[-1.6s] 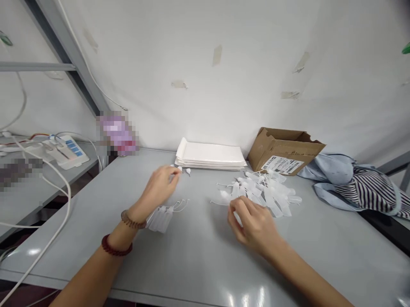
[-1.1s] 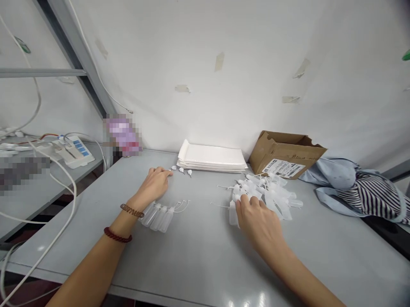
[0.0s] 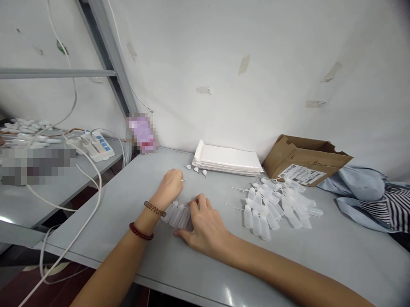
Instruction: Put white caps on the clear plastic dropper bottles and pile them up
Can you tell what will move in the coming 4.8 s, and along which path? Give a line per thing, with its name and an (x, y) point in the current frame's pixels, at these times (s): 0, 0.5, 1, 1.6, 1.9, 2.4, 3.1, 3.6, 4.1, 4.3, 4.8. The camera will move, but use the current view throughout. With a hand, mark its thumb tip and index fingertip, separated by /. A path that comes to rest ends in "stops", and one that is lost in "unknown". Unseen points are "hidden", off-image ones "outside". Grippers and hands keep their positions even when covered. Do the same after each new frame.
clear plastic dropper bottle: (184, 219) (243, 219) (244, 225) (241, 217) (247, 212) (246, 216) (243, 217) (247, 214) stops
small white cap: (183, 180) (234, 198) (245, 198) (242, 197) (246, 201) (246, 204) (247, 205) (248, 206) (249, 210) stops
left hand: (188, 178)/(186, 173) (232, 200)/(231, 197) (235, 199)/(236, 200) (233, 198)/(234, 192) (237, 205)/(237, 199) (237, 211)/(240, 204) (239, 210)/(233, 224) (239, 206)/(235, 221) (241, 209)/(236, 230) (242, 212)/(238, 229) (240, 217)/(246, 217)
right hand: (177, 234)/(188, 214) (241, 229)/(241, 202) (241, 239)/(240, 205) (247, 229)/(244, 210) (254, 221)/(251, 205) (249, 210)/(248, 232) (250, 221)/(240, 214) (252, 216)/(244, 213) (256, 223)/(246, 214) (256, 219)/(244, 216) (255, 210)/(257, 231)

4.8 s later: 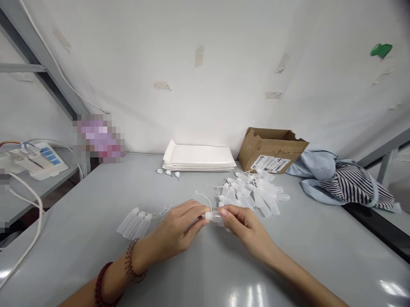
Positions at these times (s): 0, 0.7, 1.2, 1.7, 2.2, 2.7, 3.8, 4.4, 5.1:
clear plastic dropper bottle: (143, 226) (143, 226) (143, 226) (141, 229) (158, 221) (221, 206) (213, 210) (213, 219) (209, 220)
small white cap: (160, 171) (157, 173) (157, 177) (155, 175) (156, 168) (189, 199) (194, 213) (196, 214) (193, 217)
left hand: (207, 219)/(214, 217) (161, 174)/(163, 173) (162, 177)/(157, 177) (162, 175)/(156, 176) (168, 169)/(162, 172) (200, 202)/(199, 203) (203, 219)/(209, 220) (196, 218)/(210, 212) (198, 209)/(193, 232)
right hand: (220, 209)/(225, 230) (240, 192)/(249, 185) (141, 246)/(159, 215) (120, 252)/(152, 218) (149, 239)/(156, 205) (229, 208)/(210, 198) (220, 201)/(211, 208) (215, 204)/(222, 237) (214, 229)/(210, 216)

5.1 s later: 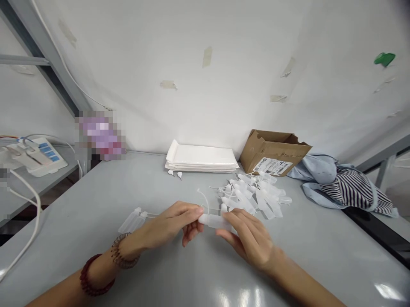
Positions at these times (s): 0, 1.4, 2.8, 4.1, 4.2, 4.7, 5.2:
clear plastic dropper bottle: (215, 222) (215, 216) (241, 191) hidden hidden hidden hidden
clear plastic dropper bottle: (138, 222) (138, 222) (138, 222) (138, 222) (138, 222) (134, 231) (176, 222)
small white cap: (202, 218) (202, 212) (229, 181) hidden hidden hidden hidden
small white cap: (170, 172) (170, 172) (171, 173) (159, 183) (158, 184) (156, 183) (175, 186)
left hand: (204, 211)/(198, 234) (208, 210)/(204, 231) (163, 181)/(173, 175) unknown
right hand: (220, 231)/(217, 218) (222, 224)/(217, 213) (240, 194)/(243, 198) (154, 241)/(167, 232) (132, 246)/(156, 223) (122, 242)/(144, 223) (176, 233)/(173, 204)

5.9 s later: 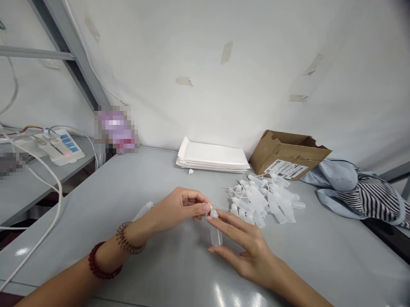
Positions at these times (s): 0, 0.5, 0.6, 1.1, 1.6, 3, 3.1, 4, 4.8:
clear plastic dropper bottle: (215, 232) (211, 229) (212, 227) (218, 221) (225, 211) (220, 220) (222, 223) stops
left hand: (212, 206)/(213, 212) (211, 213)/(208, 221) (211, 212)/(206, 220) (209, 206)/(208, 210) (212, 210)/(209, 211) (213, 209)/(211, 211) (214, 210)/(209, 216) (213, 209)/(213, 208) (213, 215)/(217, 207)
right hand: (215, 247)/(207, 218) (224, 240)/(204, 239) (229, 237)/(204, 236) (228, 227)/(215, 230) (228, 216)/(220, 210) (220, 224)/(227, 240) (220, 228)/(226, 239) (229, 209)/(229, 248) (223, 214)/(228, 245)

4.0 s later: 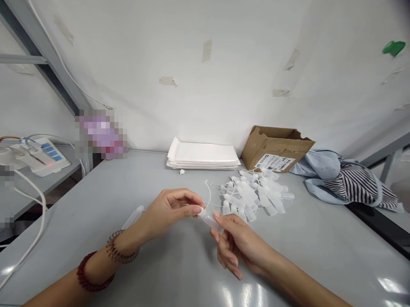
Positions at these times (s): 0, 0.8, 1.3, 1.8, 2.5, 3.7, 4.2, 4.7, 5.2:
left hand: (202, 208)/(202, 207) (202, 214)/(207, 205) (203, 215)/(199, 221) (201, 220)/(198, 224) (204, 218)/(200, 216) (203, 219)/(200, 216) (201, 206)/(195, 220) (201, 219)/(203, 216) (204, 212)/(192, 231)
right hand: (217, 206)/(219, 244) (212, 211)/(218, 241) (208, 226)/(223, 243) (210, 214)/(218, 241) (210, 217)/(221, 243) (212, 216)/(219, 241) (210, 224)/(223, 239) (211, 221)/(227, 239) (209, 227)/(220, 239)

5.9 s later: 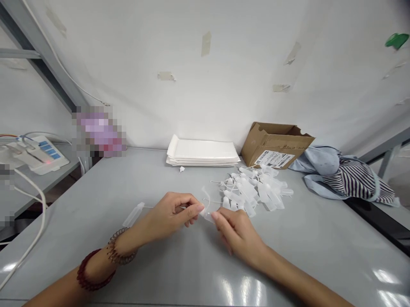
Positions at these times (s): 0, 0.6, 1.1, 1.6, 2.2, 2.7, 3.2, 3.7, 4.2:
clear plastic dropper bottle: (209, 217) (210, 220) (236, 191) hidden hidden hidden hidden hidden hidden
clear plastic dropper bottle: (133, 215) (133, 215) (133, 215) (133, 215) hidden hidden (188, 225) (198, 220) (195, 223)
small white cap: (202, 211) (203, 215) (225, 181) hidden hidden hidden hidden hidden hidden
small white cap: (182, 169) (182, 169) hidden hidden hidden (159, 167) (191, 199) (194, 208) (190, 213)
left hand: (204, 206)/(199, 219) (206, 209)/(199, 223) (192, 180)/(189, 176) (187, 172)/(184, 169) (162, 167)/(158, 166) (163, 167)/(160, 166) (193, 196)/(197, 187) (197, 210)/(201, 202) (195, 214)/(195, 215)
right hand: (211, 213)/(223, 233) (211, 211)/(223, 235) (232, 194)/(238, 205) (234, 193)/(249, 203) (106, 228)/(136, 206) (134, 227)/(141, 221) (185, 254)/(181, 240) (196, 244)/(190, 242) (195, 249)/(189, 247)

